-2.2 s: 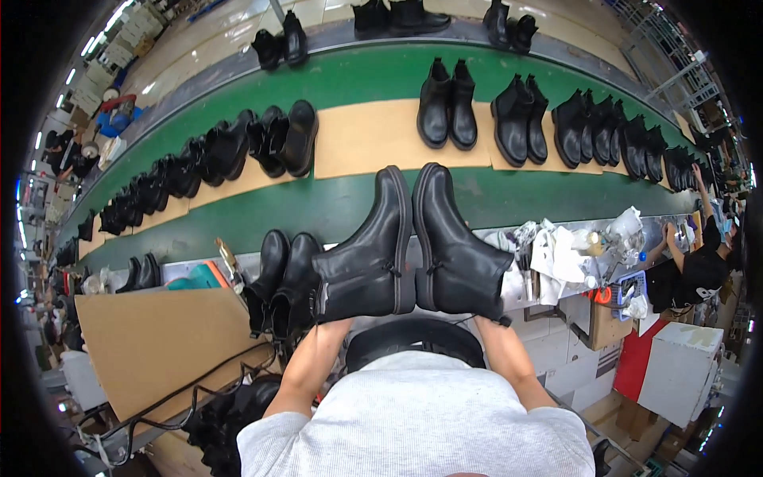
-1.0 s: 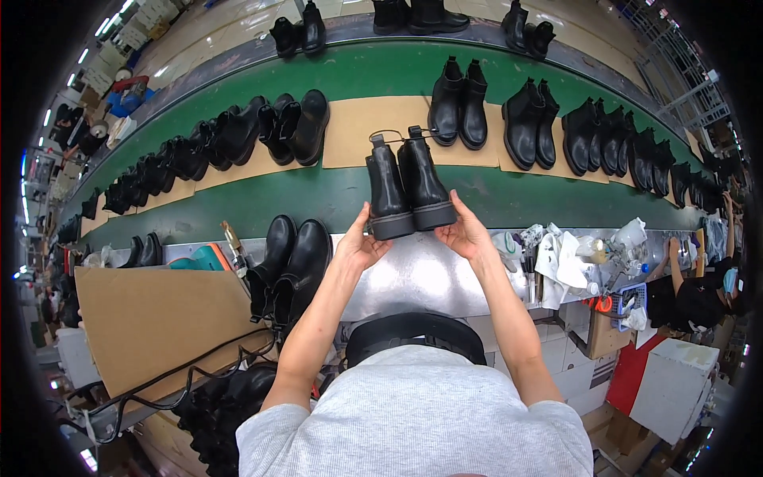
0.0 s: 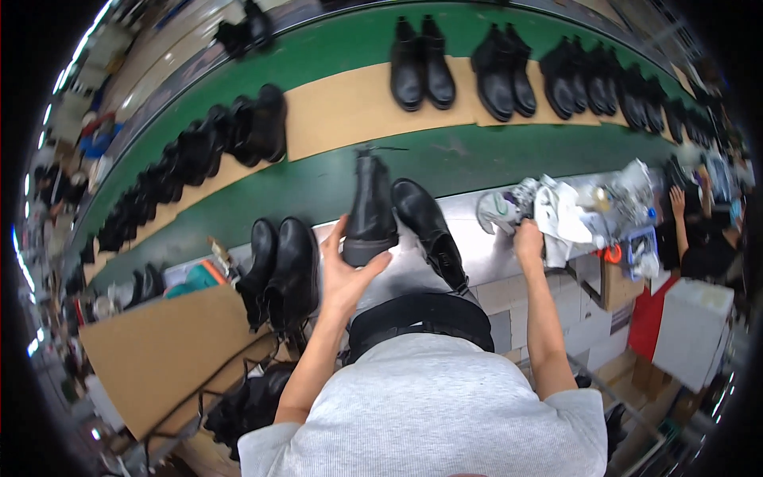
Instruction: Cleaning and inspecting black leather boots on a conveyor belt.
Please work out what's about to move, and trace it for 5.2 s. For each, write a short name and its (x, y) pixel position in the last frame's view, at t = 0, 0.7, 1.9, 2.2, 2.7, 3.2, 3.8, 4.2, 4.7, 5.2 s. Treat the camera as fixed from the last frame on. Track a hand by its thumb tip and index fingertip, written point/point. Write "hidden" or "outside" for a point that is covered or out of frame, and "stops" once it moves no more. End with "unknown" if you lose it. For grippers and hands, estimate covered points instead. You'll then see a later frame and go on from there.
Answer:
black leather ankle boot: (371, 209) (397, 214) (403, 215) (403, 224) (370, 297) (372, 296) (373, 302) (376, 301) (324, 204) (355, 240)
purple-handled tool: hidden (468, 239) (476, 221) (485, 227) (424, 289) (426, 295) (428, 286) (428, 260) (529, 208) (527, 210)
left hand: (390, 258)/(344, 219) (429, 260)/(367, 223) (434, 264)/(373, 222) (412, 268)/(367, 221) (363, 318)/(375, 276) (364, 320)/(377, 278) (361, 325)/(376, 282) (356, 322)/(370, 279) (334, 255)/(299, 226) (356, 289)/(328, 250)
right hand: (519, 228)/(522, 229) (421, 249)/(426, 236) (432, 241)/(434, 232) (443, 251)/(445, 241) (389, 306)/(386, 297) (389, 306)/(386, 299) (390, 306)/(389, 297) (393, 282)/(394, 273) (522, 223)/(530, 219) (374, 254)/(369, 193)

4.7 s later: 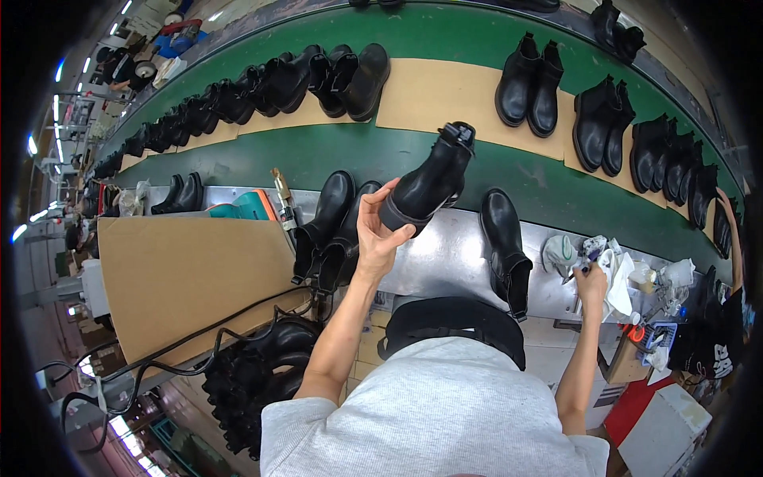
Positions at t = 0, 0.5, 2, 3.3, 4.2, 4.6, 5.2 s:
black leather ankle boot: (427, 181) (445, 228) (414, 233) (467, 290) (463, 296) (474, 297) (472, 301)
glue applicator with white tab: hidden hidden hidden hidden (614, 246) (606, 202) (542, 230)
white cloth: (615, 278) (615, 278) (615, 278) (627, 275) (593, 284) stops
left hand: (418, 234)/(392, 192) (424, 274)/(411, 227) (396, 183)/(412, 185) (474, 200)/(486, 222) (474, 202)/(487, 228) (503, 217)/(510, 178) (509, 211)/(522, 195)
right hand: (576, 272)/(584, 272) (459, 248)/(483, 190) (430, 301)/(443, 274) (597, 287)/(612, 284) (608, 270)/(607, 275) (609, 247)/(610, 237) (593, 295)/(598, 261)

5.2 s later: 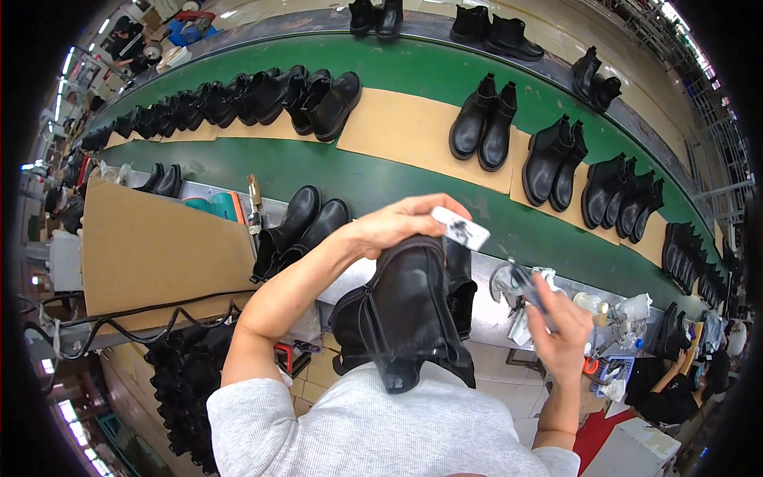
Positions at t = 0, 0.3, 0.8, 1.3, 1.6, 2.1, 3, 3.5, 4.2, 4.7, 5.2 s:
black leather ankle boot: (409, 310) (414, 328) (409, 338) (402, 342) (403, 345) (406, 339) (375, 181) (377, 267) (397, 253) (380, 248) (398, 236)
black leather ankle boot: (460, 284) (460, 284) (460, 284) (460, 284) (460, 284) (460, 284) (460, 284) (460, 281) (483, 272) (484, 267) (427, 258)
glue applicator with white tab: (479, 244) (488, 270) (481, 278) (472, 284) (472, 284) (474, 284) (570, 278) stops
left hand: (448, 226)/(465, 215) (462, 256)/(480, 248) (466, 273)/(486, 267) (464, 275)/(484, 267) (462, 278)/(487, 268) (465, 270)/(485, 262) (305, 159)/(313, 148) (405, 255)/(377, 215) (404, 221)/(425, 219) (404, 212)/(399, 200) (395, 286)/(384, 282)
right hand: (533, 310)/(536, 275) (535, 314)/(530, 279) (524, 319)/(505, 293) (513, 323)/(493, 302) (516, 321)/(494, 305) (531, 333)/(518, 311) (557, 296)/(572, 289) (442, 270)/(477, 238) (488, 267)/(478, 248) (474, 245)/(467, 236) (424, 276)/(429, 274)

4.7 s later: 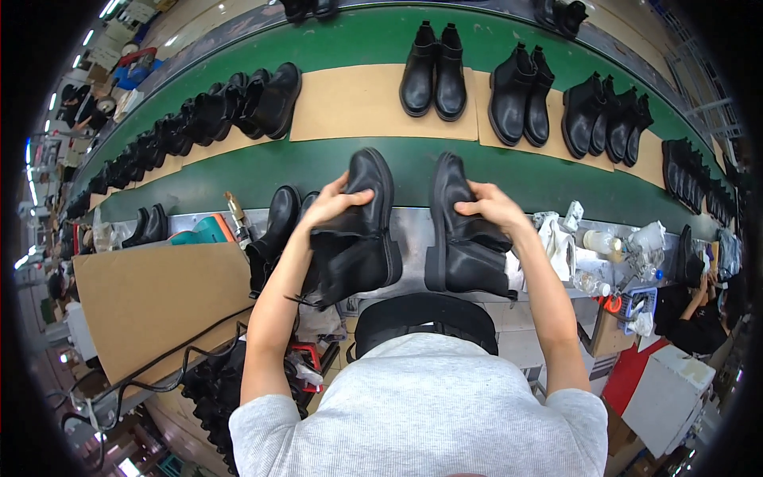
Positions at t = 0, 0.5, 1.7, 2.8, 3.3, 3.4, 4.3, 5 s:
black leather ankle boot: (358, 233) (374, 213) (406, 234) stops
black leather ankle boot: (463, 233) (411, 228) (452, 141) (443, 232) (496, 258) (504, 280) (529, 296) (508, 302)
white cloth: (554, 248) (554, 248) (554, 248) (551, 263) (547, 304) (557, 310) (581, 306) (498, 273)
left hand: (371, 190)/(367, 178) (384, 267)/(371, 265) (365, 189)/(356, 181) (438, 223)/(410, 189) (474, 220)/(459, 187) (483, 250)/(474, 210) (504, 278)/(497, 235) (495, 279)/(483, 237)
right hand: (454, 206)/(446, 198) (413, 248)/(421, 243) (438, 176)/(439, 181) (553, 233)/(554, 217) (585, 292)/(588, 288) (601, 292)/(606, 286) (610, 286)/(613, 277) (494, 250)/(495, 223)

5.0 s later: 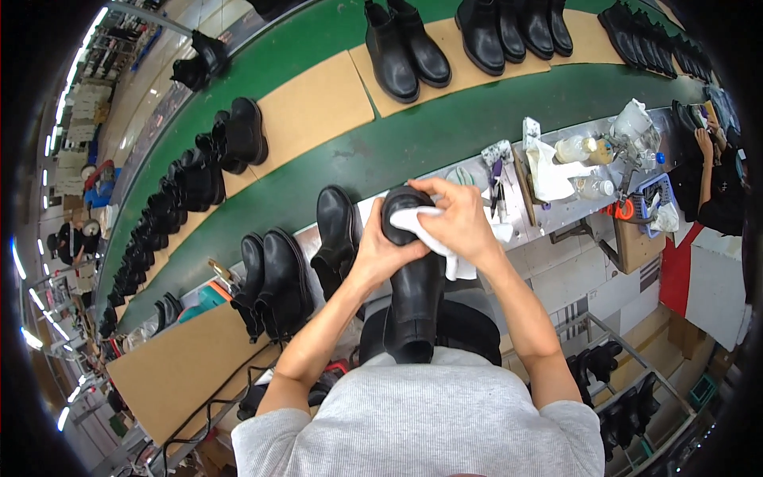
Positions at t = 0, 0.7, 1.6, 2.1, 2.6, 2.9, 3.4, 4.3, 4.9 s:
black leather ankle boot: (414, 277) (406, 270) (406, 270) (406, 271) (419, 272) (422, 270) (415, 266) (421, 254) (424, 266)
white cloth: (436, 236) (432, 241) (432, 233) (440, 234) (409, 224) (414, 228) (446, 198) (538, 207) (460, 215)
left hand: (433, 245)/(407, 205) (422, 244)/(401, 202) (422, 243)/(401, 203) (420, 244)/(399, 201) (433, 238)/(406, 205) (437, 235)/(405, 204) (437, 239)/(418, 196) (434, 224)/(414, 188) (441, 237)/(417, 196)
right hand: (424, 214)/(415, 185) (420, 214)/(405, 188) (410, 206)/(405, 183) (416, 202)/(407, 189) (419, 208)/(415, 187) (428, 210)/(425, 185) (445, 189)/(445, 175) (550, 212)/(552, 197) (439, 200)/(425, 170)

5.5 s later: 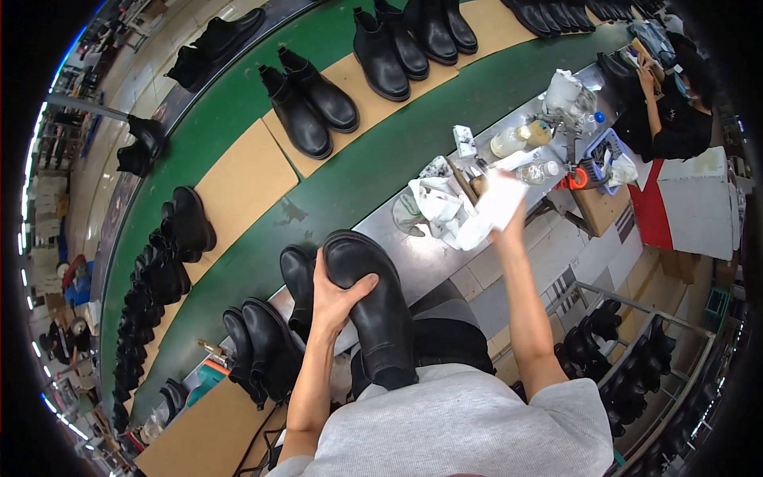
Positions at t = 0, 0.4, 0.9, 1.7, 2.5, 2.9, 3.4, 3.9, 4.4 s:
black leather ankle boot: (372, 308) (380, 300) (383, 300) (387, 303) (391, 306) (389, 306) (382, 301) stops
white cloth: (495, 206) (513, 176) (521, 166) (398, 269) (407, 255) (411, 252) (407, 256) (396, 242) (406, 244)
bottle of yellowish liquid: (519, 138) (535, 126) (525, 131) (516, 147) stops
left hand: (377, 278)/(348, 246) (377, 271)/(357, 242) (379, 265)/(360, 238) (324, 249)/(364, 242) (328, 261)/(372, 243) (324, 265)/(367, 246) (318, 249)/(351, 236) (318, 249)/(355, 246) (314, 251)/(355, 247)
right hand: (493, 180)/(486, 187) (519, 154)/(527, 139) (525, 142)/(526, 129) (385, 249)/(370, 225) (399, 244)/(385, 223) (384, 235)/(378, 224) (387, 243)/(368, 217) (376, 212)/(363, 223) (381, 206)/(362, 226)

